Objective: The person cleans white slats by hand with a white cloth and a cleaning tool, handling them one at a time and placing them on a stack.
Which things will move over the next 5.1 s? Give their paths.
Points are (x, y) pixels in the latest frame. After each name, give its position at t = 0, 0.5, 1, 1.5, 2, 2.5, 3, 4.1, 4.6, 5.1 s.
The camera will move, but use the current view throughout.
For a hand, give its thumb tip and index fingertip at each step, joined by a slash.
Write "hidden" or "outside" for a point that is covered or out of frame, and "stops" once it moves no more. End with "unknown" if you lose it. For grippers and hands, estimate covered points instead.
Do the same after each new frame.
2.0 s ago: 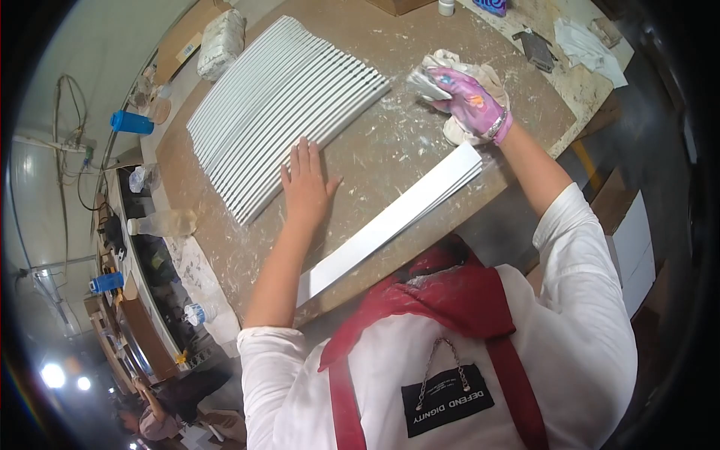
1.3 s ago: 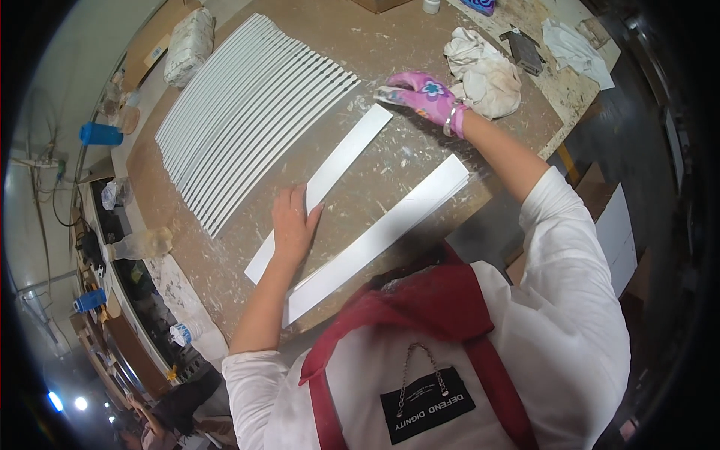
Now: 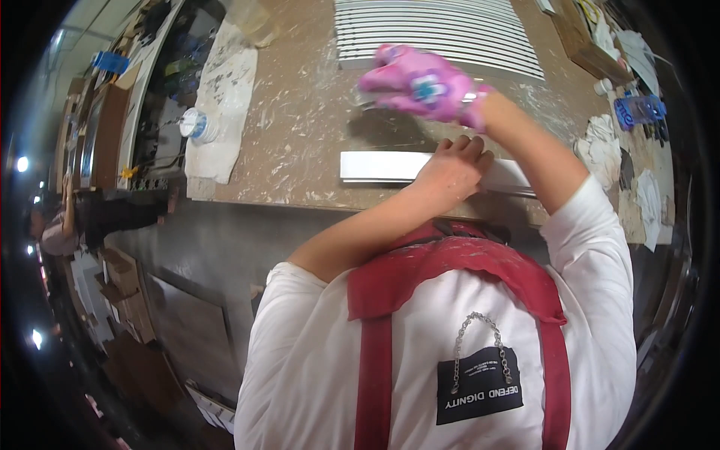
small white cleaning tool: (375, 99) (608, 164) (570, 167) (524, 119) (359, 100) (519, 126) (404, 105) (470, 116) stops
crumpled white cloth: (600, 152) (600, 152) (600, 152) (600, 152) (600, 152) (600, 152) (600, 152) (600, 152) (587, 168) (541, 66)
white slat: (443, 169) (481, 170) (478, 167) (464, 171) (442, 170) (477, 171) (466, 173) (469, 166) stops
left hand: (481, 188)/(485, 158) (479, 164)/(475, 157) (471, 186)/(490, 152) (490, 194)/(503, 157) (486, 192)/(494, 162) (475, 192)/(486, 161) (478, 191)/(479, 161) (605, 142)/(617, 128) (580, 172)/(593, 160) (538, 42)/(534, 40)
right hand: (386, 103)/(374, 87) (616, 174)/(617, 156) (576, 178)/(572, 169) (535, 129)/(529, 108) (377, 106)/(368, 99) (521, 142)/(526, 121) (424, 107)/(413, 88) (474, 131)/(475, 122) (453, 118)/(460, 117) (448, 118)/(455, 114)

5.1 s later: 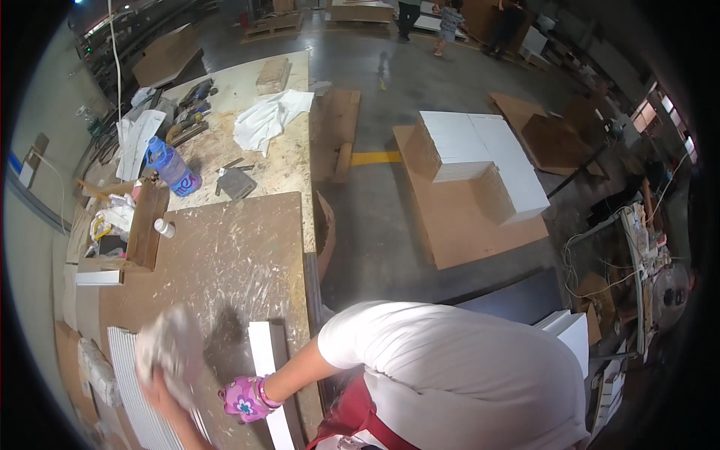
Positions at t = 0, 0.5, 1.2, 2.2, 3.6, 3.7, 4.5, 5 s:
small white cleaning tool: (236, 410) (235, 406) (234, 402) (229, 399) (228, 290) (227, 300) (236, 295) (257, 305)
crumpled white cloth: (171, 351) outside hidden hidden outside stops
white slat: (200, 411) (200, 411) (200, 411) (213, 418) (265, 408) (267, 409) (268, 423) (260, 430)
left hand: (154, 367)/(153, 356) outside outside outside outside outside (290, 405)/(265, 406) (289, 406)/(265, 406)
right hand: (246, 418)/(241, 407) (251, 410)/(238, 400) (244, 405)/(231, 397) (240, 403)/(226, 394) (235, 288)/(224, 278) (233, 301)/(224, 293) (247, 303)/(233, 286) (263, 302)/(252, 294)

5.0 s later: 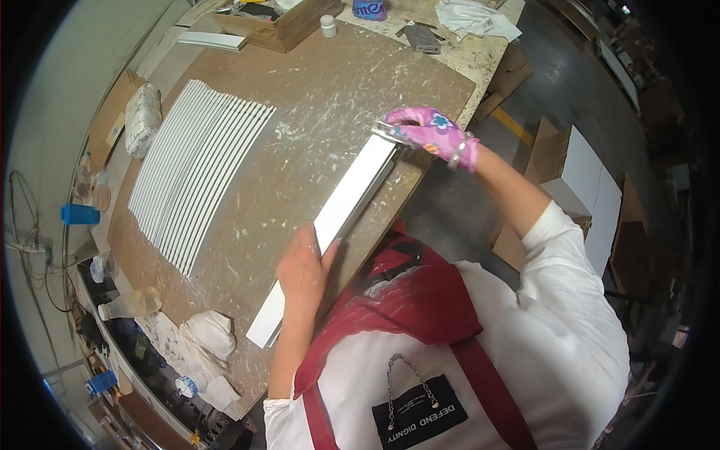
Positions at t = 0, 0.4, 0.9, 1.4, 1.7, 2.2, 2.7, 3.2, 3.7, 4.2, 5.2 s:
small white cleaning tool: (389, 132) (292, 174) (230, 329) (281, 186) (346, 89) (286, 154) (284, 158) stops
white slat: (319, 236) (309, 258) (296, 269) (315, 234) (323, 223) (314, 237) stops
left hand: (335, 243)/(310, 228) (347, 232)/(318, 213) (332, 222)/(309, 203) (330, 243)/(307, 228) (330, 242)/(307, 232) (252, 338)/(224, 323) (228, 335)/(222, 315) unknown
right hand: (401, 132)/(390, 121) (299, 171)/(287, 160) (232, 323)/(228, 319) (292, 194)/(275, 173) (343, 102)/(343, 88) (301, 162)/(288, 143) (296, 165)/(284, 146) stops

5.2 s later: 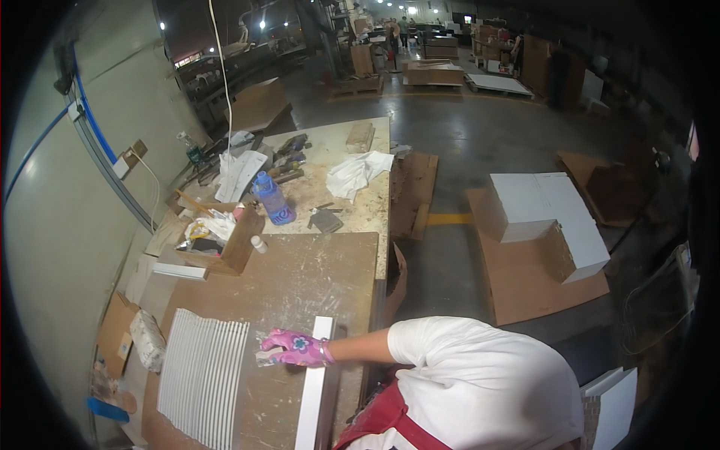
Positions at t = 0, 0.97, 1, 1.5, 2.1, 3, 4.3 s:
small white cleaning tool: (269, 357) (268, 357) (270, 357) (267, 358) (269, 353) (272, 347) (272, 340)
left hand: outside outside outside (294, 415)/(285, 413) (324, 411)/(303, 404) (320, 409)/(292, 400) (324, 410)/(297, 408)
right hand: (277, 360)/(264, 350) (279, 361)/(265, 349) (279, 361)/(265, 349) (276, 360)/(265, 349) (277, 356)/(266, 344) (276, 348)/(267, 339) (286, 344)/(273, 334)

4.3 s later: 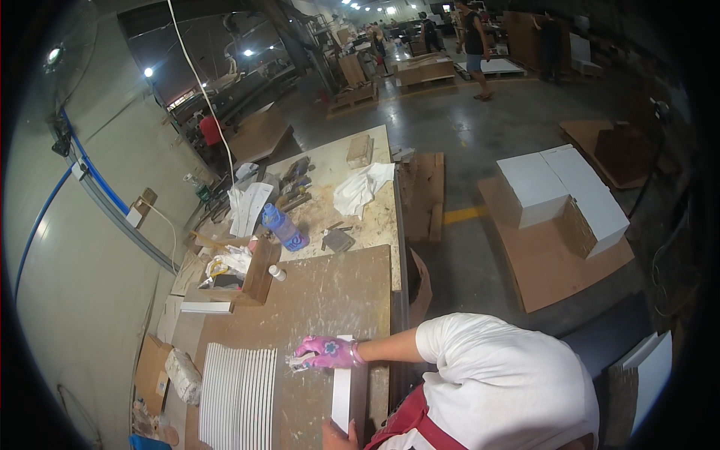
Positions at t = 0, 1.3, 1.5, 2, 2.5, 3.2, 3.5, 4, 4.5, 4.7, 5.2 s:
small white cleaning tool: (299, 361) (300, 361) (301, 361) (290, 331) (344, 298) (326, 331) (348, 310) (366, 329) (344, 313) (339, 338) (294, 449)
white slat: (341, 417) (341, 417) (341, 417) (325, 423) (339, 423) (346, 416) (344, 418) (344, 418) (342, 423) (343, 422) (349, 429)
left hand: (356, 422)/(330, 422) (356, 421)/(326, 421) (356, 421)/(325, 420) (338, 433)/(313, 428) (334, 433)/(330, 429) (359, 424)/(333, 421) (361, 421)/(338, 420) (358, 422)/(335, 421) (357, 420)/(336, 420) (356, 419)/(338, 420) (361, 410)/(338, 410)
right hand: (313, 364)/(300, 355) (311, 365)/(298, 354) (311, 365)/(298, 355) (306, 329)/(292, 318) (355, 292)/(347, 290) (331, 329)/(321, 325) (352, 310)/(345, 303) (370, 326)/(363, 321) (341, 319)/(335, 312) (339, 330)/(334, 326) (300, 447)/(289, 442)

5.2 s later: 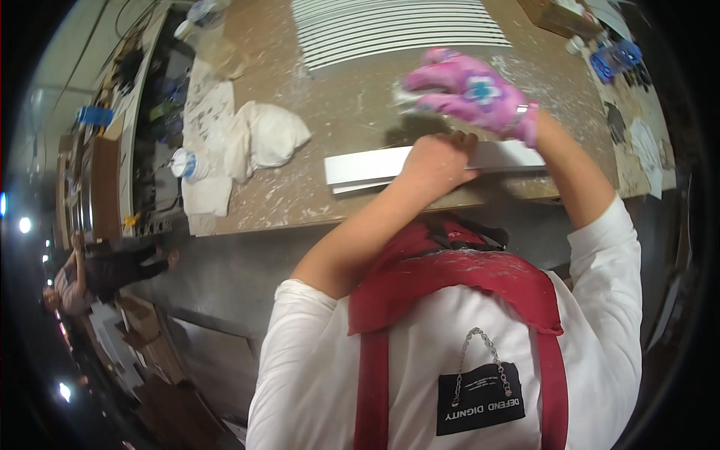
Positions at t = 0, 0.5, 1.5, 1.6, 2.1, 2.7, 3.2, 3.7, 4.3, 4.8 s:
small white cleaning tool: (408, 99) (324, 114) (482, 94) (473, 94) (456, 97) (437, 101) (454, 108) (469, 98) (486, 91) (599, 154)
crumpled white cloth: (267, 137) (267, 137) (302, 123) (369, 172) (544, 83) (517, 80) hidden hidden hidden (286, 109)
white slat: (441, 160) (427, 160) (459, 156) (459, 156) (459, 156) (459, 156) (459, 156) (459, 156) (459, 156) hidden
white slat: (407, 47) (407, 47) (407, 47) (407, 47) (407, 47) (407, 47) (407, 47) (410, 58) (410, 56) (469, 139)
left hand: (476, 173)/(465, 141) (479, 174)/(469, 140) (291, 127)/(277, 109) (334, 156)/(323, 129) (515, 60)/(524, 42) (490, 51)/(488, 40) (262, 96)/(249, 80) (382, 89)/(386, 51) (368, 67)/(365, 53) (411, 164)/(424, 125)
right hand: (427, 110)/(414, 87) (342, 119)/(328, 112) (493, 104)/(492, 88) (485, 108)/(484, 90) (449, 115)/(449, 104) (440, 120)/(445, 102) (453, 122)/(454, 99) (469, 112)/(476, 92) (488, 103)/(494, 82) (610, 164)/(608, 152)

